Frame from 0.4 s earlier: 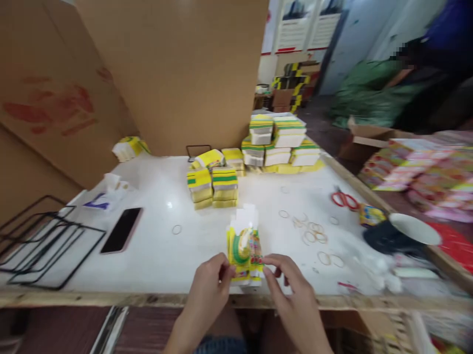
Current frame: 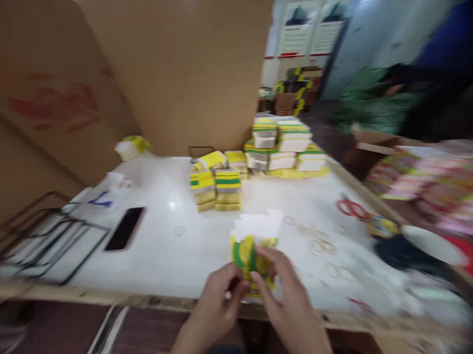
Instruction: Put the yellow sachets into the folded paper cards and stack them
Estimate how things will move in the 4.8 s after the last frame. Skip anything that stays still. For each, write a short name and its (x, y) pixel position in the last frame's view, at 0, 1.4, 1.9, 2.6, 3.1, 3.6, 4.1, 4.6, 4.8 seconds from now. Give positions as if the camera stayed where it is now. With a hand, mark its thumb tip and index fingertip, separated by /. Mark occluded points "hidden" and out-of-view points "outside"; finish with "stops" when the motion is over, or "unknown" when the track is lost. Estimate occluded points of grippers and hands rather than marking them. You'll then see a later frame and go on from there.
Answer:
yellow and green paper carton: (250, 259) (277, 298) (318, 342) (308, 328) outside outside hidden hidden hidden
yellow and green paper carton: hidden (251, 250) (251, 250) (251, 250) (251, 250) (251, 255) (263, 256) (263, 281) (265, 284)
left hand: (249, 279)/(253, 293) (271, 289)/(261, 260) (294, 326)/(289, 286) (293, 308)/(290, 272) (318, 323)/(319, 294) (248, 265)/(237, 252) (254, 267)/(248, 251) (258, 264)/(289, 279) (259, 264)/(288, 278)

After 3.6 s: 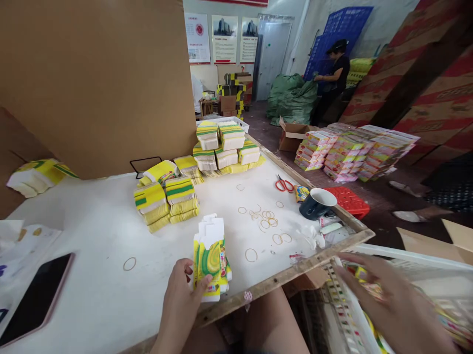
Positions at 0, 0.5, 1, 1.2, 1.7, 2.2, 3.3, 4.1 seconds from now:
yellow and green paper carton: (211, 260) (220, 256) (217, 281) (219, 283) (227, 296) (221, 292) (231, 302) (234, 291)
left hand: (206, 271)/(195, 263) (210, 271)/(204, 257) (202, 271)/(232, 271) (204, 270)/(231, 271) (224, 286)/(232, 271) (214, 282)/(229, 272) (228, 282)/(234, 271) (231, 277)/(227, 272)
right hand: (326, 267)/(324, 257) (232, 248)/(230, 251) (234, 260)/(239, 259) (235, 261)/(239, 261) (239, 277)/(231, 271) (233, 284)/(226, 260) (243, 277)/(241, 257) (242, 281)/(238, 283)

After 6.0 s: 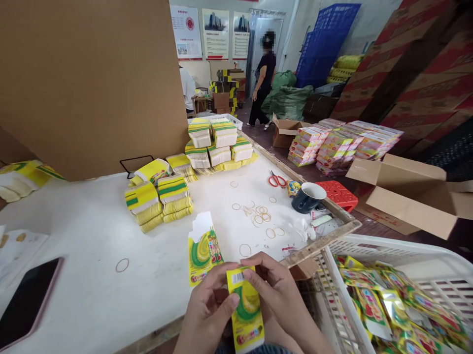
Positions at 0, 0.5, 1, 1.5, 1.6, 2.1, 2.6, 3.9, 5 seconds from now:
yellow and green paper carton: (246, 306) (356, 275) hidden hidden hidden hidden hidden hidden hidden
yellow and green paper carton: (203, 252) (203, 253) (234, 301) (229, 292) (233, 288) (240, 315) (236, 304) (368, 279) hidden
yellow and green paper carton: hidden hidden (202, 252) (202, 252) (202, 252) (202, 252) (202, 252) (202, 252) (230, 290)
left hand: (241, 293)/(241, 269) (195, 264)/(188, 259) (221, 298)/(230, 286) (223, 279)/(224, 271) (224, 281)/(215, 264) (229, 305)/(222, 272) (229, 292)/(229, 267) (195, 262)/(187, 253) (224, 278)/(227, 268)
right hand: (244, 271)/(239, 270) (319, 266)/(317, 257) (233, 276)/(231, 261) (237, 273)/(235, 265) (240, 271)/(239, 264) (244, 274)/(241, 282) (239, 280)/(234, 265) (346, 264)/(350, 255) (239, 274)/(237, 280)

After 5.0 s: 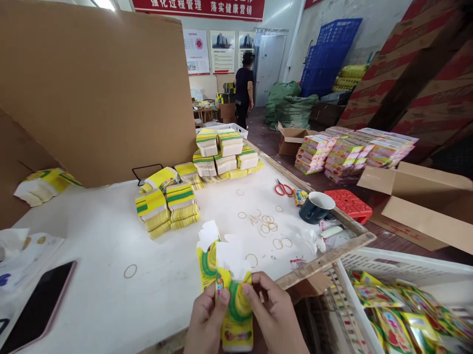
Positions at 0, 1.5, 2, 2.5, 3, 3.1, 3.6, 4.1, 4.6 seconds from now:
yellow and green paper carton: (236, 300) (245, 314) (251, 320) (408, 295) hidden hidden hidden hidden hidden
yellow and green paper carton: (208, 260) (208, 260) (208, 260) (213, 261) (223, 276) (233, 291) (228, 298) (241, 318) (240, 314)
left hand: (230, 287)/(233, 278) (239, 304)/(239, 277) (243, 305)/(241, 280) (211, 274)/(201, 266) (221, 296)/(216, 310) (228, 305)/(225, 313) (226, 289)/(229, 284) (230, 310)/(226, 283) (231, 302)/(229, 275)
right hand: (245, 284)/(244, 291) (250, 299)/(242, 273) (246, 287)/(242, 282) (366, 276)/(362, 268) (230, 287)/(220, 262) (231, 286)/(224, 266) (239, 281)/(237, 269) (245, 283)/(241, 283) (246, 287)/(238, 277)

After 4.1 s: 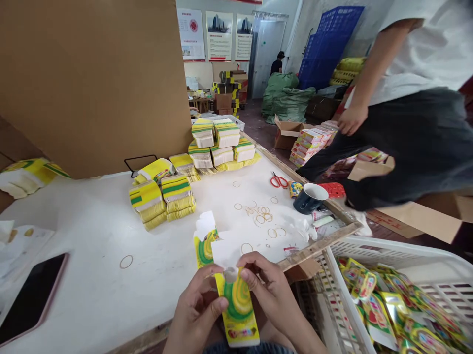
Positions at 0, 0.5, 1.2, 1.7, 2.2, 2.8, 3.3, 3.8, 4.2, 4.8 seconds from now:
yellow and green paper carton: (238, 301) (237, 297) (244, 297) (371, 265) hidden hidden hidden hidden hidden hidden
yellow and green paper carton: (206, 247) (206, 247) (206, 247) (208, 250) (232, 274) (229, 283) (243, 306) (240, 295) (241, 303) (330, 268)
left hand: (227, 294)/(223, 270) (228, 287)/(226, 262) (238, 289)/(235, 265) (207, 263)/(196, 256) (225, 292)/(221, 304) (225, 275)/(226, 267) (232, 298)/(227, 273) (231, 288)/(231, 263) (233, 292)/(231, 262) (211, 267)/(197, 252)
right hand: (242, 270)/(238, 270) (243, 273)/(235, 264) (246, 267)/(241, 266) (343, 251)/(348, 241) (229, 273)/(226, 253) (239, 270)/(239, 264) (245, 273)/(242, 282) (244, 279)/(237, 263) (239, 283)/(237, 261) (331, 255)/(330, 252)

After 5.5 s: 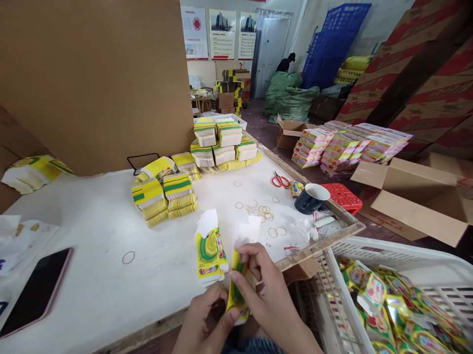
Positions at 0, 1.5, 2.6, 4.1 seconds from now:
yellow and green paper carton: (240, 278) (233, 283) (241, 302) (351, 272)
left hand: (237, 306)/(239, 310) (228, 269)/(228, 270) (234, 297)/(225, 257) (203, 260)/(193, 252)
right hand: (235, 274)/(234, 256) (240, 267)/(241, 262) (247, 268)/(240, 253) (330, 255)/(329, 251)

